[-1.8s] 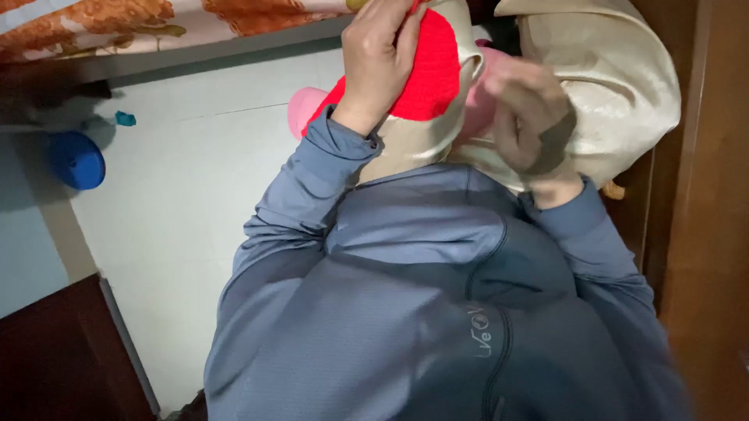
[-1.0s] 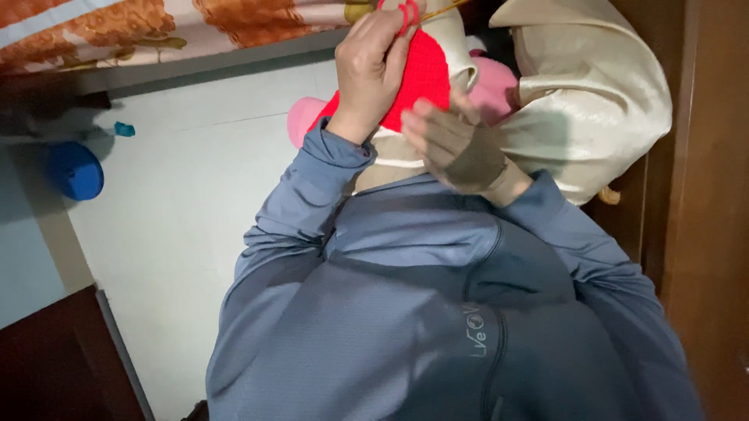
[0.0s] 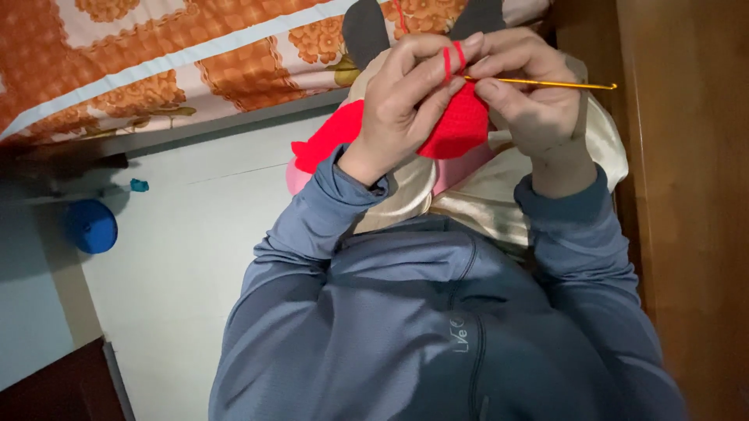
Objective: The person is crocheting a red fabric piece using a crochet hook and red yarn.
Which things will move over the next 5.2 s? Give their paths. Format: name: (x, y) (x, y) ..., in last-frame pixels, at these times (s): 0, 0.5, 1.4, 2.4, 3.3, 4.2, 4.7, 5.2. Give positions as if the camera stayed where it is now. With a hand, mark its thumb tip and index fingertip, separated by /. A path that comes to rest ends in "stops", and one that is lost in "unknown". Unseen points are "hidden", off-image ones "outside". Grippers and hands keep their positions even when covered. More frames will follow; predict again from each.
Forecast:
red crocheted fabric piece: (451, 125) (447, 128) (449, 131) (449, 135) (449, 132) (449, 128) (359, 134) (445, 146)
gold crochet hook: (541, 83) (537, 74) (543, 67) (571, 74) (496, 133) (553, 94) (520, 80) (542, 99)
red yarn strand: (453, 58) (436, 35) (432, 43) (429, 48) (416, 45) (421, 35) (468, 101) (433, 53)
left hand: (456, 82)/(473, 46) (449, 72)/(448, 13) (445, 106)/(440, 27) (445, 104)/(435, 33) (451, 102)/(420, 23) (436, 88)/(430, 20) (475, 110)/(485, 86) (454, 110)/(444, 38)
right hand: (484, 90)/(482, 77) (490, 90)/(489, 76) (512, 76)/(507, 67) (516, 82)/(521, 72) (462, 94)/(465, 95) (518, 94)/(518, 91) (507, 80)/(505, 60) (512, 103)/(511, 90)

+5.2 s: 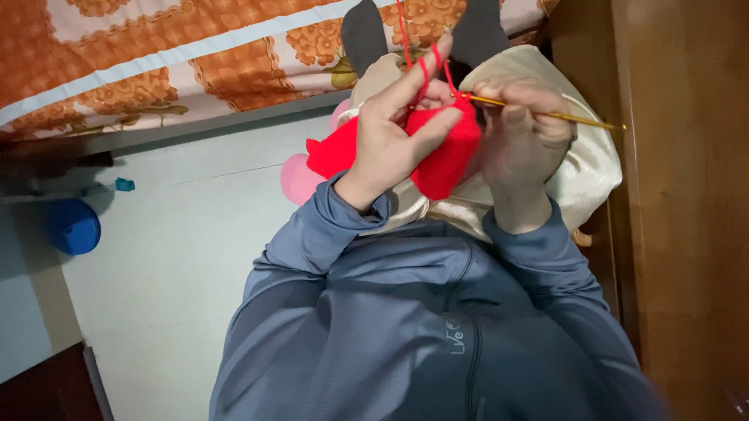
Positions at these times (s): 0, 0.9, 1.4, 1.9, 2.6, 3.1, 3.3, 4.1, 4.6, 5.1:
red crocheted fabric piece: (442, 154) (441, 157) (459, 131) (457, 128) (441, 128) (449, 127) (422, 126) (406, 127) stops
gold crochet hook: (541, 111) (546, 77) (530, 101) (548, 85) (547, 97) (562, 97) (560, 96) (535, 101) stops
red yarn strand: (433, 61) (458, 70) (465, 56) (436, 82) (391, 44) (404, 84) (394, 34) (436, 57) stops
left hand: (452, 118)/(444, 47) (448, 123)/(472, 63) (467, 104)/(480, 41) (443, 104)/(461, 90) (414, 80)/(396, 15) (428, 96)/(405, 97) (367, 98)/(366, 67) (331, 351)/(365, 290) (385, 285)/(408, 225) (459, 286)/(475, 225)
right hand: (511, 115)/(510, 101) (530, 89)/(519, 79) (495, 102)/(488, 87) (517, 83)/(512, 73) (512, 91)/(513, 87) (527, 90)/(526, 84) (526, 92)/(528, 87) (498, 104)/(494, 98) (497, 102)/(490, 95) (494, 104)/(487, 93)

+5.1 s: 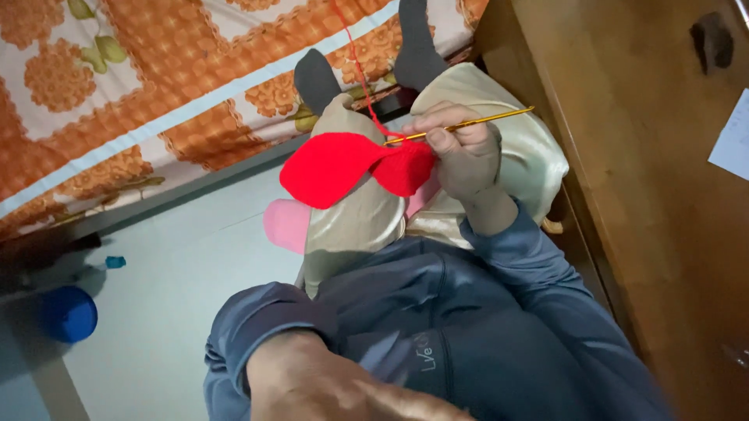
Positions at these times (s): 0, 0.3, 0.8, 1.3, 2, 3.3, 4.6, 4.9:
red crocheted fabric piece: (357, 166) (352, 166) (360, 169) (367, 179) (360, 169) (392, 176) (397, 192) (393, 189)
gold crochet hook: (460, 125) (460, 121) (464, 104) (463, 112) (437, 110) (464, 112) (466, 117) (475, 113)
red yarn strand: (365, 88) (365, 88) (365, 88) (365, 88) (365, 88) (351, 138) (385, 128) (395, 128)
left hand: (414, 311)/(413, 253) (394, 243)/(371, 189) (292, 187)/(302, 159) (315, 151)/(308, 125) (392, 192)/(395, 187) (351, 134)/(375, 161) (407, 171)/(398, 118) (401, 169)/(402, 123)
right hand: (429, 136)/(421, 128) (432, 128)/(430, 122) (452, 109)/(450, 100) (448, 118)/(442, 112) (423, 116)/(413, 107) (441, 118)/(437, 115) (441, 125)/(439, 120) (448, 124)/(447, 121)

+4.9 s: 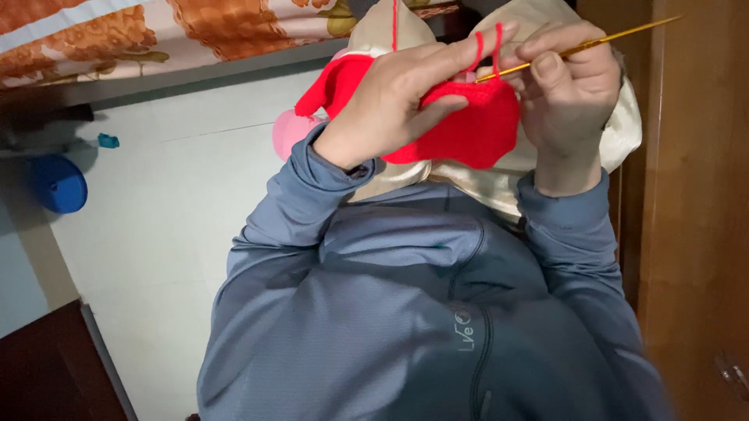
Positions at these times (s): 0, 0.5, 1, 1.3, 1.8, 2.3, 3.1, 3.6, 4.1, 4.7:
red crocheted fabric piece: (445, 129) (447, 130) (453, 128) (456, 130) (456, 123) (457, 131) (458, 124) (467, 113) (462, 123) (463, 123)
gold crochet hook: (579, 48) (589, 50) (595, 64) (595, 72) (599, 73) (581, 44) (596, 74) (575, 88) (584, 40) (609, 69)
red yarn strand: (488, 44) (483, 39) (489, 43) (491, 44) (478, 25) (480, 21) (479, 21) (478, 20) (478, 9) (477, 12)
left hand: (458, 105)/(485, 42) (457, 106)/(490, 31) (470, 89)/(497, 34) (460, 87)/(500, 33) (468, 81)/(491, 8) (462, 99)/(497, 9) (464, 79)/(495, 2) (464, 62)/(493, 0) (461, 84)/outside (462, 76)/outside
right hand: (539, 57)/(536, 52) (541, 56)/(541, 56) (535, 71)/(539, 62) (531, 77)/(527, 70) (539, 72)/(541, 70) (565, 48)/(550, 43) (527, 73)/(525, 65) (516, 67)/(507, 68) (563, 40)/(551, 35) (546, 65)/(548, 57)

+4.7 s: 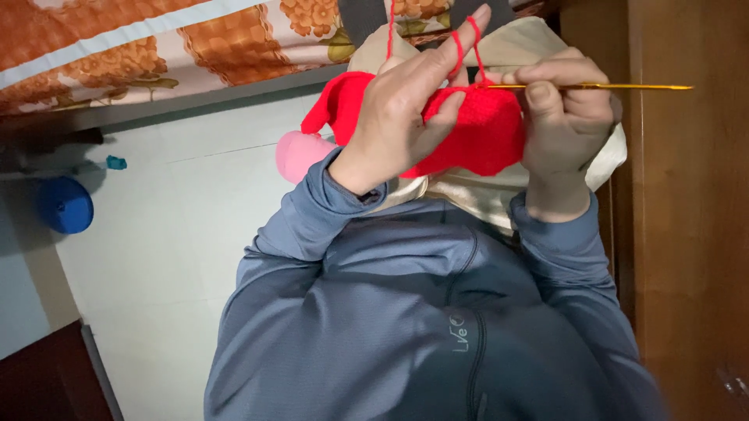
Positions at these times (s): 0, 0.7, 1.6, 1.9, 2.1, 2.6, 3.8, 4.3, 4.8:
red crocheted fabric piece: (456, 137) (440, 99) (441, 130) (458, 137) (459, 136) (476, 118) (458, 126) (431, 128) (440, 140)
gold crochet hook: (588, 87) (534, 136) (575, 116) (562, 91) (561, 93) (536, 74) (540, 64) (559, 69) (558, 72)
red yarn strand: (466, 37) (448, 18) (450, 27) (467, 37) (466, 36) (474, 64) (440, 42) (414, 49) (389, 37)
left hand: (454, 94)/(480, 22) (471, 88)/outside (448, 91)/(469, 15) (464, 103)/(485, 25) (469, 103)/(482, 22) (483, 84)/(495, 48) (469, 104)/(448, 25) (431, 74)/(439, 61) (471, 123)/(476, 77)
right hand: (531, 83)/(532, 76) (497, 93)/(496, 87) (529, 103)/(521, 97) (528, 93)/(531, 77) (532, 90)/(532, 76) (530, 68)/(526, 53) (542, 62)/(533, 37) (552, 70)/(548, 53) (551, 72)/(546, 57)

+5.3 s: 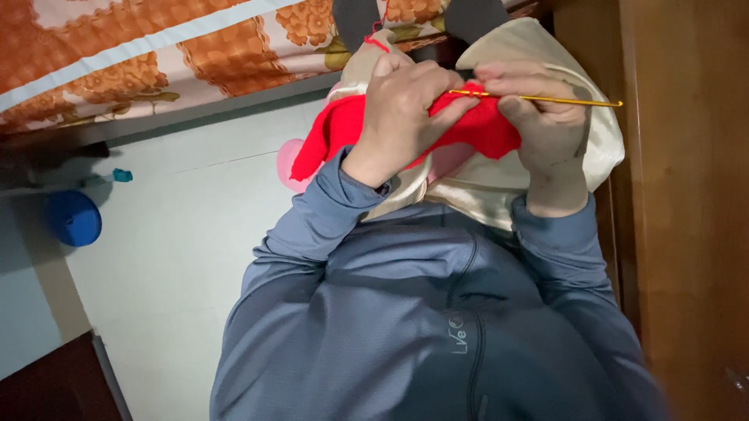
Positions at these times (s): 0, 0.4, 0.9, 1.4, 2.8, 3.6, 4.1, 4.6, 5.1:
red crocheted fabric piece: (451, 126) (444, 139) (432, 162) (425, 170) (440, 166) (438, 127) (435, 126) (440, 123) (447, 132)
gold crochet hook: (536, 98) (543, 88) (541, 135) (534, 159) (591, 118) (574, 81) (548, 92) (548, 109) (547, 101)
red yarn strand: (377, 43) (377, 43) (375, 50) (376, 51) (403, 130) (444, 86) (428, 54) (439, 55) (454, 48)
left hand: (466, 96)/(460, 89) (467, 104)/(456, 85) (445, 58)/(506, 6) (438, 130)/(521, 115) (402, 157)/(393, 148) (429, 74)/(413, 88) (405, 56)/(444, 58) (453, 79)/(459, 37) (480, 95)/(475, 31)
right hand: (497, 103)/(490, 89) (492, 93)/(502, 83) (481, 131)/(494, 132) (481, 151)/(479, 147) (535, 126)/(553, 121) (520, 79)/(528, 72) (496, 87)/(507, 80) (503, 83)/(507, 78) (513, 86)/(516, 77)

